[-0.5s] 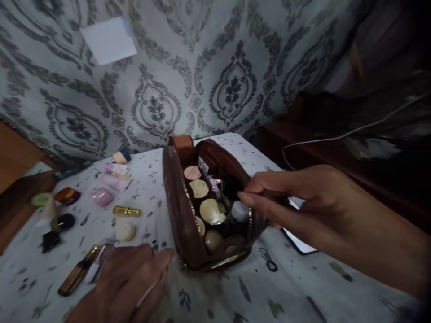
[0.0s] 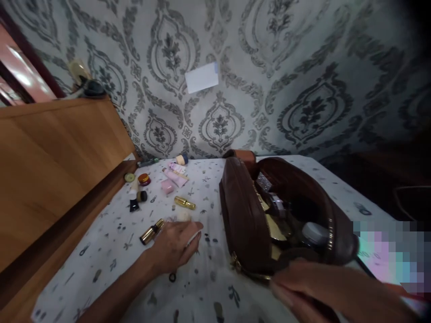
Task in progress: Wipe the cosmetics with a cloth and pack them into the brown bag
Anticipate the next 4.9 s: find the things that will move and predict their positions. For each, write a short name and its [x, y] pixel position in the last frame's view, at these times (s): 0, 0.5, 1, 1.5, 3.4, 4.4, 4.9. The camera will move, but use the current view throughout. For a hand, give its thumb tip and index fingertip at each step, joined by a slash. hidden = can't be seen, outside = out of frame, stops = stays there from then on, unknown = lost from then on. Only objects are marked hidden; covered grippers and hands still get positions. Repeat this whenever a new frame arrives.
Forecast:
cream jar with dark blue lid: [182, 159] [182, 159] [182, 159] [182, 159] [187, 155] [194, 207] [202, 263]
white wiping cloth: [193, 238] [170, 217] [167, 204] [158, 178] [182, 151] [185, 204] [188, 266]
left hand: [198, 236]/[204, 231] [175, 214]/[179, 215] [171, 200]/[174, 202] [160, 176]/[162, 176] [191, 156]/[186, 147] [222, 276]/[238, 266] [199, 233]/[209, 236]

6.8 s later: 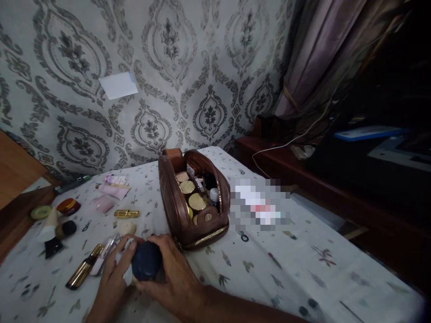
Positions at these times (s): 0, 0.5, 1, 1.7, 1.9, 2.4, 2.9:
cream jar with dark blue lid: [146, 262] [134, 273] [145, 260] [140, 259] [146, 251] [145, 261] [141, 264]
white wiping cloth: [128, 256] [117, 266] [128, 274] [122, 288] [122, 269] [127, 281] [119, 283]
left hand: [139, 251]/[138, 246] [134, 235]/[131, 241] [133, 234]/[136, 236] [128, 233]/[141, 241] [135, 255]/[143, 233] [155, 282]/[146, 236] [140, 281]/[141, 242]
right hand: [136, 291]/[143, 243] [133, 301]/[131, 253] [141, 280]/[148, 232] [135, 278]/[149, 239] [140, 267]/[153, 237] [148, 248]/[145, 256] [145, 248]/[144, 267]

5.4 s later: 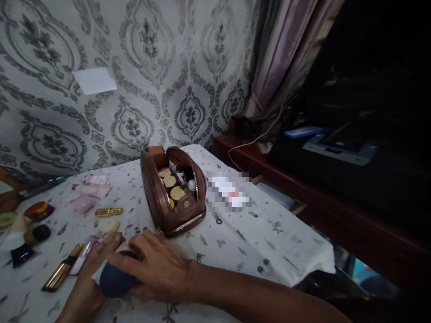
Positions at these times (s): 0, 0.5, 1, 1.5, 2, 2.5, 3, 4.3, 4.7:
cream jar with dark blue lid: [118, 274] [163, 148] [162, 157] [161, 162] stops
amber jar with red lid: [39, 212] [39, 212] [39, 212] [39, 212] [39, 212] [39, 212] [39, 212] [41, 208] [36, 195]
white wiping cloth: [98, 274] [115, 276] [121, 275] [123, 277] [124, 275] [116, 289] [114, 289] [22, 229] [20, 215]
left hand: [124, 238]/[121, 240] [135, 238]/[135, 253] [140, 238]/[139, 255] [142, 242]/[142, 257] [140, 241]/[142, 256] [135, 247]/[139, 258] [132, 253]/[137, 256] [49, 201]/[47, 198] [49, 194]/[46, 188]
right hand: [118, 293]/[108, 257] [157, 165]/[174, 135] [164, 165]/[165, 154] [165, 162]/[165, 158] [163, 151]/[162, 150] [109, 126]/[114, 131] [40, 202]/[56, 209] [106, 221]/[109, 232] [107, 221]/[109, 232]

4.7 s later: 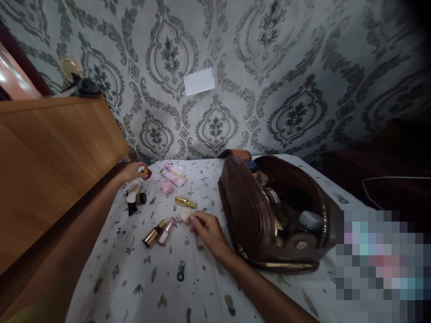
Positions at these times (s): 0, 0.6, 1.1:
amber jar with red lid: [144, 172] [195, 225] [187, 236]
white wiping cloth: [135, 183] [184, 233] [177, 233]
left hand: [150, 174]/[148, 168] [200, 226]/[195, 210] [196, 208]/[191, 212]
right hand: [190, 216]/[189, 227] [186, 233]/[183, 211] [174, 250]/[176, 219]

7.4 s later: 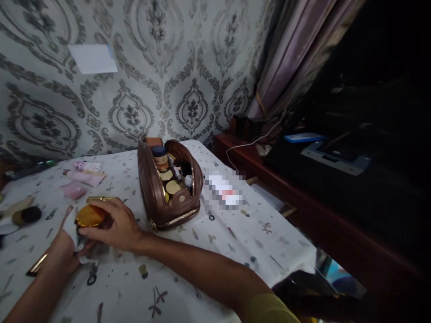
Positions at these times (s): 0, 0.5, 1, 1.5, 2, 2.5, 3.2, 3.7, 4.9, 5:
amber jar with red lid: [92, 217] [80, 162] [168, 145] [161, 156] [163, 160] [162, 159] [164, 161] [163, 162] stops
white wiping cloth: [73, 231] [62, 231] [77, 232] [74, 231] [79, 231] [83, 232] [85, 232] [83, 233] stops
left hand: [76, 207]/[92, 217] [69, 205]/[83, 217] [75, 204]/[91, 219] [71, 205]/[92, 219] [77, 205]/[94, 218] [81, 206]/[99, 219] stops
right hand: [76, 237]/[85, 201] [60, 178]/[76, 142] [164, 153]/[167, 142] [163, 164]/[162, 160] [162, 167]/[164, 160] [159, 166]/[162, 158] [160, 168]/[165, 157] [164, 174]/[165, 161] [149, 158]/[149, 153] [150, 158]/[150, 153]

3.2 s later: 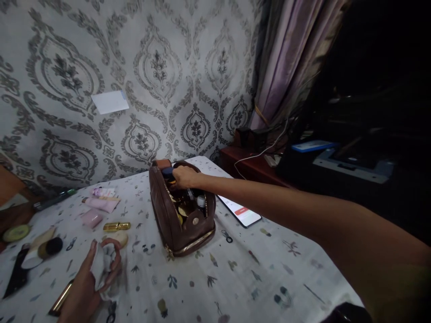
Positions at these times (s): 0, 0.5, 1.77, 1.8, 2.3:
right hand: [171, 191]/[175, 179] [175, 196]/[175, 182] [160, 182]/[160, 176] [161, 181]/[160, 176] [169, 176]/[166, 175]

